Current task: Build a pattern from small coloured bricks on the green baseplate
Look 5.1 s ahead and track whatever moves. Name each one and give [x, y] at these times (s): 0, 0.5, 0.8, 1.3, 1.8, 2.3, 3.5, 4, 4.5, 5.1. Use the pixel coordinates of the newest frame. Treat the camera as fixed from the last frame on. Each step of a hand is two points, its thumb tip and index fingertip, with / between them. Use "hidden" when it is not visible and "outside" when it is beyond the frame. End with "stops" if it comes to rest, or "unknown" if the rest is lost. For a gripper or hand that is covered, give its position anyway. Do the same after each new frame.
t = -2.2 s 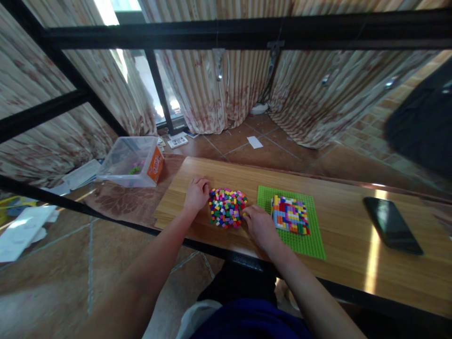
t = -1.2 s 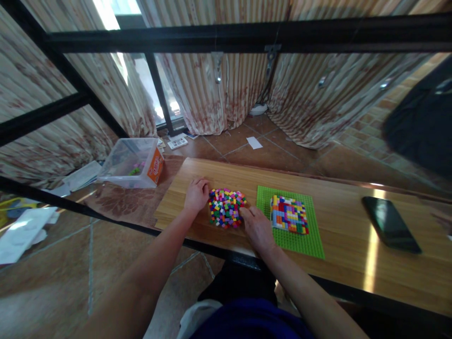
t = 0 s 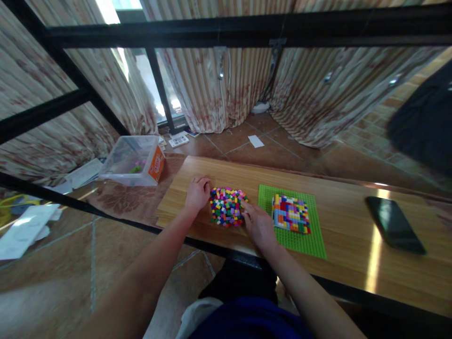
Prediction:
small white brick: hidden hidden hidden [247, 209] [247, 209] [247, 209] [247, 209] [247, 209] [247, 209] [258, 207]
right hand: [246, 213]/[239, 205] [244, 211]/[240, 213] [246, 208]/[241, 206] [291, 206]/[295, 201] [289, 202]/[282, 200] [288, 202]/[282, 200] [287, 199]/[286, 198] [285, 196]/[285, 197] [281, 200]/[277, 199] [247, 208]/[243, 210]

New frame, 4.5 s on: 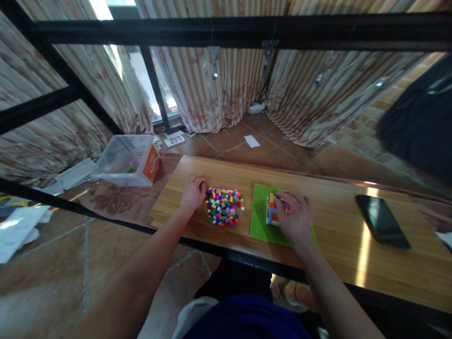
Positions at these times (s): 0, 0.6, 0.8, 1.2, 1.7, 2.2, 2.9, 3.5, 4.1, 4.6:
small white brick: [242, 208] [253, 206] [258, 205] [287, 204] [282, 203] hidden hidden hidden hidden hidden
small pale pink brick: hidden hidden [242, 208] [242, 208] [242, 208] [242, 208] [242, 208] [242, 208] [259, 207] [275, 207]
right hand: [274, 199]/[271, 198] [242, 207]/[237, 210] [258, 206]/[255, 205] [289, 204]/[283, 201] [284, 201]/[281, 198] [287, 199]/[286, 197] [284, 199]/[282, 201] [285, 199]/[282, 201] [243, 209]/[241, 211] [277, 207]/[272, 205]

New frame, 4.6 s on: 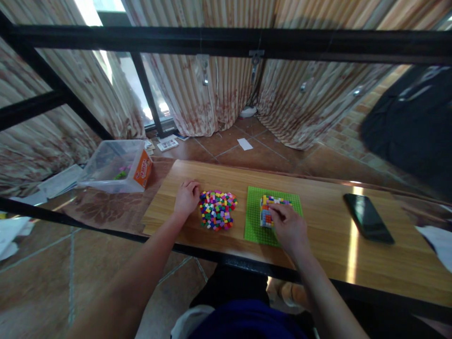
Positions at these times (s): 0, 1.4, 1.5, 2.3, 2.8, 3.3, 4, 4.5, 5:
small pale pink brick: [269, 209] [284, 202] hidden hidden hidden hidden hidden hidden hidden
right hand: [271, 210]/[266, 208] [285, 200]/[283, 201] [284, 198]/[282, 202] [281, 199]/[279, 202] [255, 204]/[250, 204] [235, 205]/[231, 207] [274, 208]/[272, 210] [279, 203]/[276, 204] [281, 202]/[279, 203]

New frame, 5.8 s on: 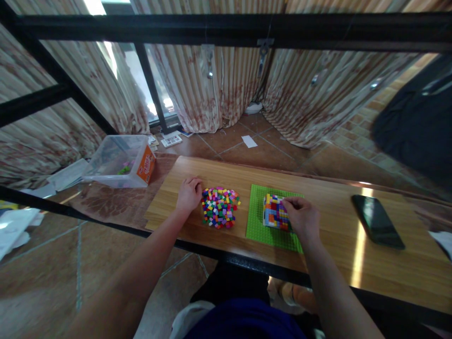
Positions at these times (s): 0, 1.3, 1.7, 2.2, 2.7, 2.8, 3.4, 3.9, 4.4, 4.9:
small yellow brick: [239, 202] [236, 202] [257, 203] [286, 205] [284, 201] [283, 201] hidden hidden hidden hidden
right hand: [283, 200]/[282, 202] [238, 201]/[238, 204] [245, 203]/[240, 205] [288, 205]/[284, 205] [285, 202]/[281, 203] [285, 203]/[282, 202] [286, 201]/[284, 200] [283, 200]/[285, 199] [278, 204]/[276, 201] [230, 229]/[228, 225]

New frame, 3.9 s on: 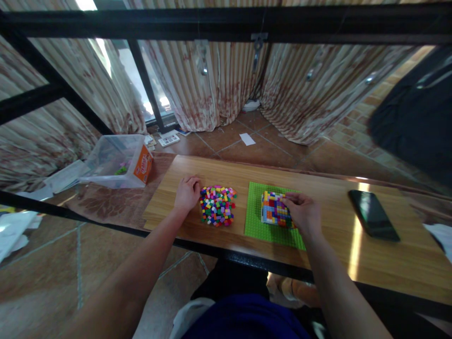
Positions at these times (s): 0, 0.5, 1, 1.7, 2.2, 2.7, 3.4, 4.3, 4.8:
small orange brick: hidden hidden hidden [241, 210] [238, 219] stops
small magenta brick: hidden hidden hidden hidden [253, 212] [244, 211] stops
small red brick: hidden hidden hidden hidden hidden hidden [236, 205] [282, 204] [270, 200]
right hand: [280, 197]/[282, 196] [276, 201]/[274, 198] [229, 227]/[226, 223] [243, 208]/[240, 210] [251, 215]/[250, 211] [238, 212]/[240, 214] [236, 204]/[234, 206] [282, 205]/[279, 203] [273, 199]/[270, 198]

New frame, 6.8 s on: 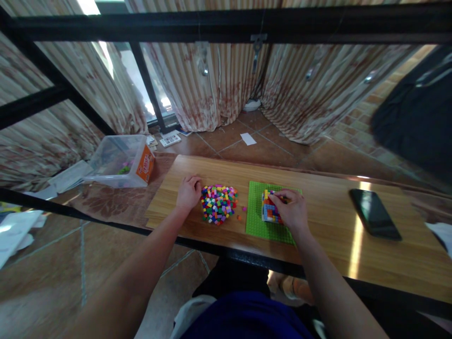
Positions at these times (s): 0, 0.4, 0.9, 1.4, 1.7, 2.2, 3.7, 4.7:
small magenta brick: [244, 209] [244, 209] [242, 210] [253, 208] [275, 201] [275, 200] hidden hidden
right hand: [270, 194]/[272, 197] [275, 195]/[272, 195] [243, 210]/[241, 212] [255, 209]/[249, 209] [277, 202]/[272, 201] [277, 198]/[272, 199] [275, 196]/[274, 198] [264, 207]/[260, 206]

